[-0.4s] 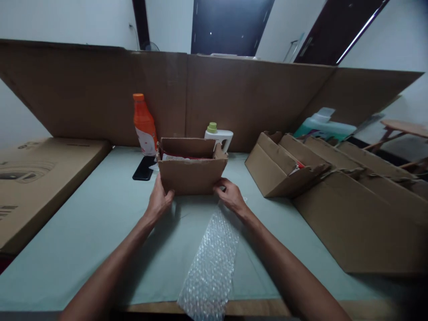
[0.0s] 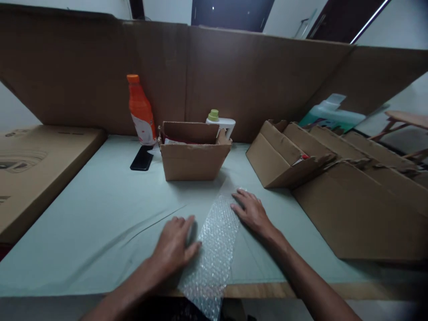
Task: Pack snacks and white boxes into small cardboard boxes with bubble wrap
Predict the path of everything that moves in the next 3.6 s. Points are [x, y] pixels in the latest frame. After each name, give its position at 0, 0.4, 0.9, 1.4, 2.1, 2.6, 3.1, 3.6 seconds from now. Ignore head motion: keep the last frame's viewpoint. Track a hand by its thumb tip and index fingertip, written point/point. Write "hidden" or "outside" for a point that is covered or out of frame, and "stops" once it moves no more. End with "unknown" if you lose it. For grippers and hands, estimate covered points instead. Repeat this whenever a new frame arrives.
bubble wrap strip: [215, 245] [202, 260] [196, 265] [193, 249] [187, 239] [181, 236] [187, 239] [186, 255]
left hand: [191, 236]/[193, 214] [182, 283]/[197, 261] [152, 315]/[187, 299] [180, 268]/[176, 240] [178, 265]/[182, 250] [174, 256]/[177, 240] [178, 243]/[179, 228] [178, 256]/[167, 226]
right hand: [233, 204]/[230, 197] [197, 210]/[190, 203] outside/[210, 312] [229, 277]/[223, 264] [211, 269]/[203, 258] [201, 259]/[196, 245] [198, 258]/[192, 243] [196, 262]/[192, 238]

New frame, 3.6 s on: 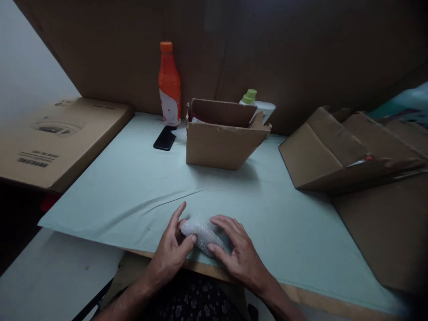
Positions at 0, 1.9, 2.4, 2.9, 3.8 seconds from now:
small cardboard box with red-and-white snack bag: [223, 137] [223, 137] [195, 188] [233, 190] [368, 248]
bubble wrap strip: [202, 235] [207, 190] [207, 190] [207, 190] hidden
left hand: [194, 235]/[185, 205] [159, 195]/[145, 169] [173, 204]/[169, 189] [226, 207]/[221, 196] [335, 256]/[334, 215]
right hand: [211, 244]/[209, 221] [254, 164]/[249, 155] [230, 221]/[236, 190] [275, 234]/[282, 206] [346, 306]/[373, 297]

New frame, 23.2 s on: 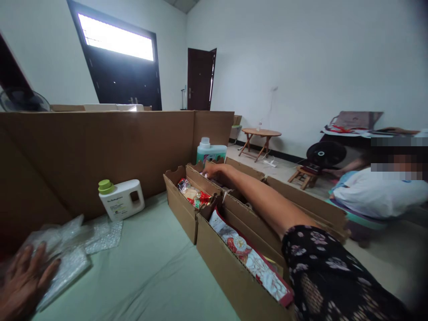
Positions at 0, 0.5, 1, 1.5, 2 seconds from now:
rolled bubble wrap: hidden [46, 236] [15, 244] stops
right hand: [201, 179]/[201, 175] [213, 178]/[218, 184] [63, 315]/[51, 316] outside outside

